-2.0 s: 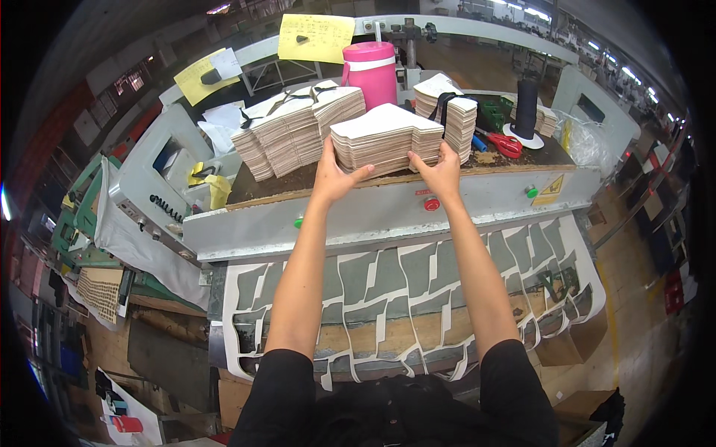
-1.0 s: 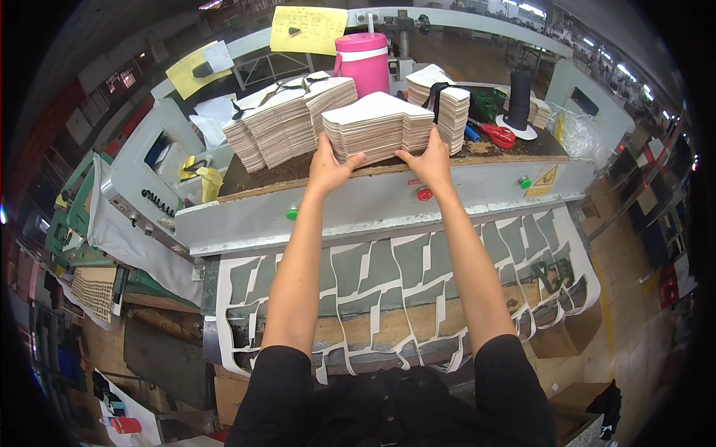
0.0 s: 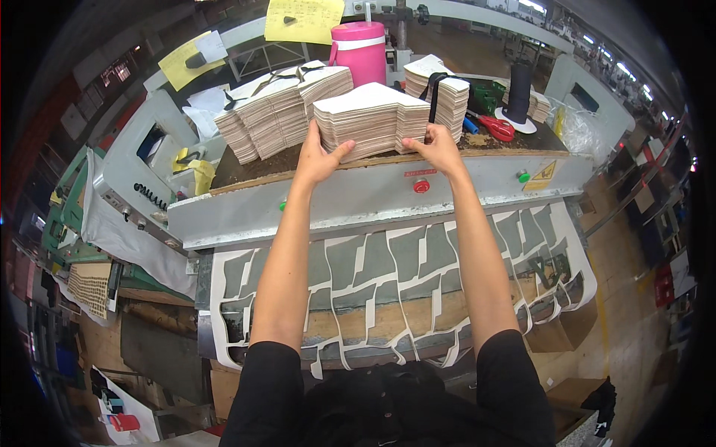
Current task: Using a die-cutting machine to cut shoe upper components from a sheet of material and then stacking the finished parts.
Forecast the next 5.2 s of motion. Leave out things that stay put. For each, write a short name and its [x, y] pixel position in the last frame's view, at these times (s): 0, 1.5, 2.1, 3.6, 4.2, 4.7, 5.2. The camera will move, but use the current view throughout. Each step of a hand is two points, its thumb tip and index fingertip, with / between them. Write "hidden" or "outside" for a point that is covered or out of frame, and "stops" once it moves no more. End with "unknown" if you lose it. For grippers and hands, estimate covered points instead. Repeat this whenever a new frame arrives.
white material sheet with cutouts: [397, 285] [397, 285] [397, 285] [397, 285] [397, 285] [397, 285] [428, 293]
left hand: [355, 143]/[330, 114] [362, 163]/[329, 119] [360, 153]/[334, 123] [363, 162]/[328, 114] [358, 155]/[316, 110] [372, 289]/[364, 278] [381, 361]/[367, 358]
right hand: [402, 142]/[409, 138] [397, 149]/[411, 137] [394, 141]/[407, 132] [392, 154]/[412, 133] [390, 143]/[419, 118] [442, 289]/[459, 276] [547, 293]/[555, 288]

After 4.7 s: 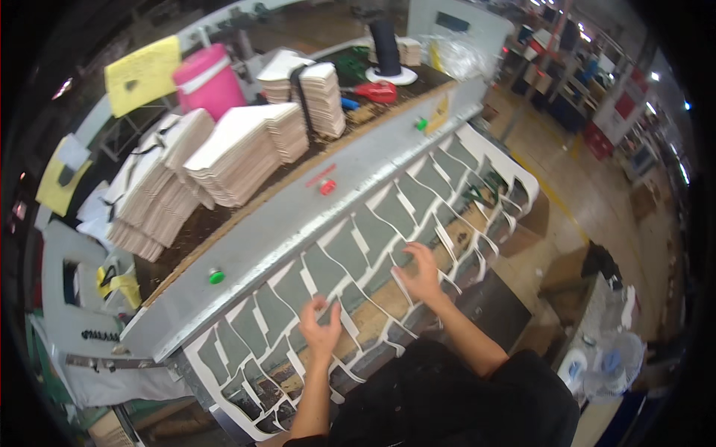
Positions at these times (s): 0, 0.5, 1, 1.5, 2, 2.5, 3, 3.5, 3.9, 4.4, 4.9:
green metal cutting die: [483, 190] [486, 197] [485, 194] [446, 186] [375, 219] stops
white material sheet with cutouts: [356, 279] [386, 273] [389, 264] [361, 281] [353, 284] [367, 271] stops
left hand: [336, 304]/[322, 299] [384, 355]/[370, 360] [381, 345]/[374, 363] [382, 342]/[377, 358] [370, 337]/[367, 349] [274, 283]/[262, 294] [258, 283]/[269, 290] [267, 290]/[268, 298] [282, 309]/[280, 317] [290, 318]/[292, 327] [291, 322]/[294, 330]
right hand: [397, 267]/[406, 248] [493, 213]/[499, 205] [485, 212]/[492, 212] [453, 199]/[460, 197] [392, 195]/[395, 179] [411, 182]/[416, 182] [411, 174]/[415, 186] [414, 183]/[420, 188] [429, 197]/[436, 203] [438, 204]/[445, 210] [439, 206]/[444, 209]

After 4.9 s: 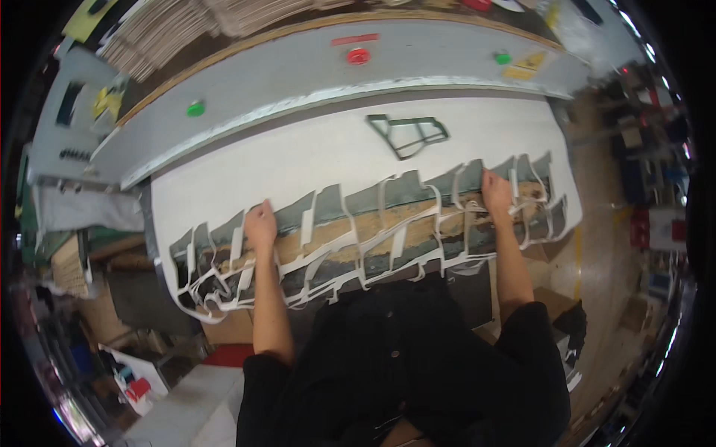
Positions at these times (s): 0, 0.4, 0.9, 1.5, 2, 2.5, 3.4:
white material sheet with cutouts: [371, 190] [352, 199] [355, 195] [382, 197] [383, 192] [382, 196] [365, 215]
left hand: [267, 200]/[267, 209] [276, 195]/[277, 208] [273, 200]/[272, 209] [269, 202]/[268, 214] [273, 203]/[273, 217] [178, 288]/[165, 305] [142, 299]/[130, 292]
right hand: [485, 169]/[488, 176] [490, 170]/[493, 177] [490, 171]/[495, 179] [485, 175]/[486, 183] [487, 175]/[490, 185] [510, 247]/[532, 249] [524, 274]/[528, 274]

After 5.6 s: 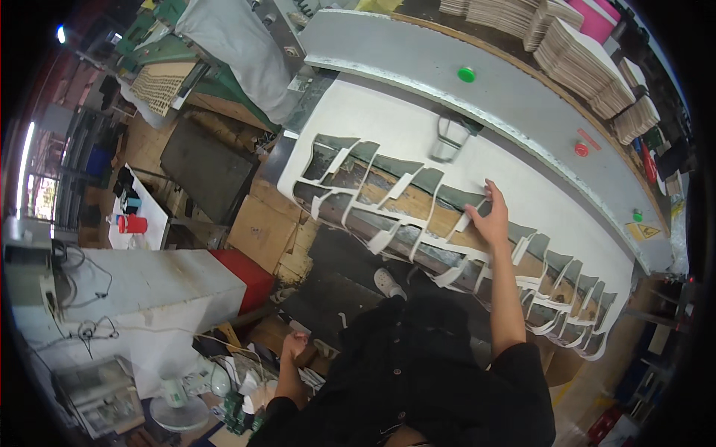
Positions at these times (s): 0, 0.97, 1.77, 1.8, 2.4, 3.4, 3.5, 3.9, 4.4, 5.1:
green metal cutting die: [452, 136] [346, 100] [335, 103] [335, 104] [333, 104] [344, 103] [345, 103] [341, 104] stops
white material sheet with cutouts: [453, 201] [453, 201] [450, 194] [452, 195] [454, 189] [449, 181] [450, 181] [442, 177] [437, 178] [422, 176]
left hand: [305, 333]/[307, 331] [286, 163]/[283, 155] [332, 136]/[326, 125] [333, 138]/[328, 128] [335, 135]/[331, 125] [340, 128]/[338, 123] [342, 129]/[340, 124] [340, 131]/[339, 120] [333, 140]/[336, 112] [332, 136]/[340, 102]
right hand: [467, 206]/[488, 181] [341, 141]/[360, 119] [340, 145]/[361, 122] [340, 146]/[360, 122] [344, 146]/[363, 121] [354, 146]/[372, 121] [354, 147]/[373, 121] [352, 146]/[369, 120] [346, 143]/[365, 119] [345, 143]/[362, 119]

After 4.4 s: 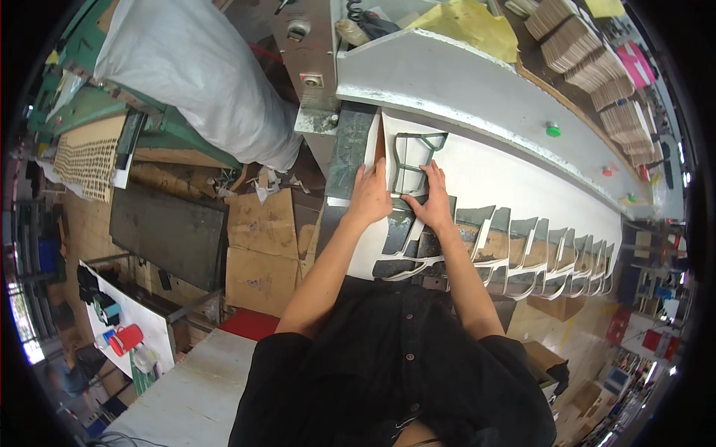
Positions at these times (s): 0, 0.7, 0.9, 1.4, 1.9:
left hand: [385, 193]/[380, 158] [383, 189]/[382, 143] [381, 190]/[377, 143] [373, 195]/[360, 156] [386, 198]/[389, 159]

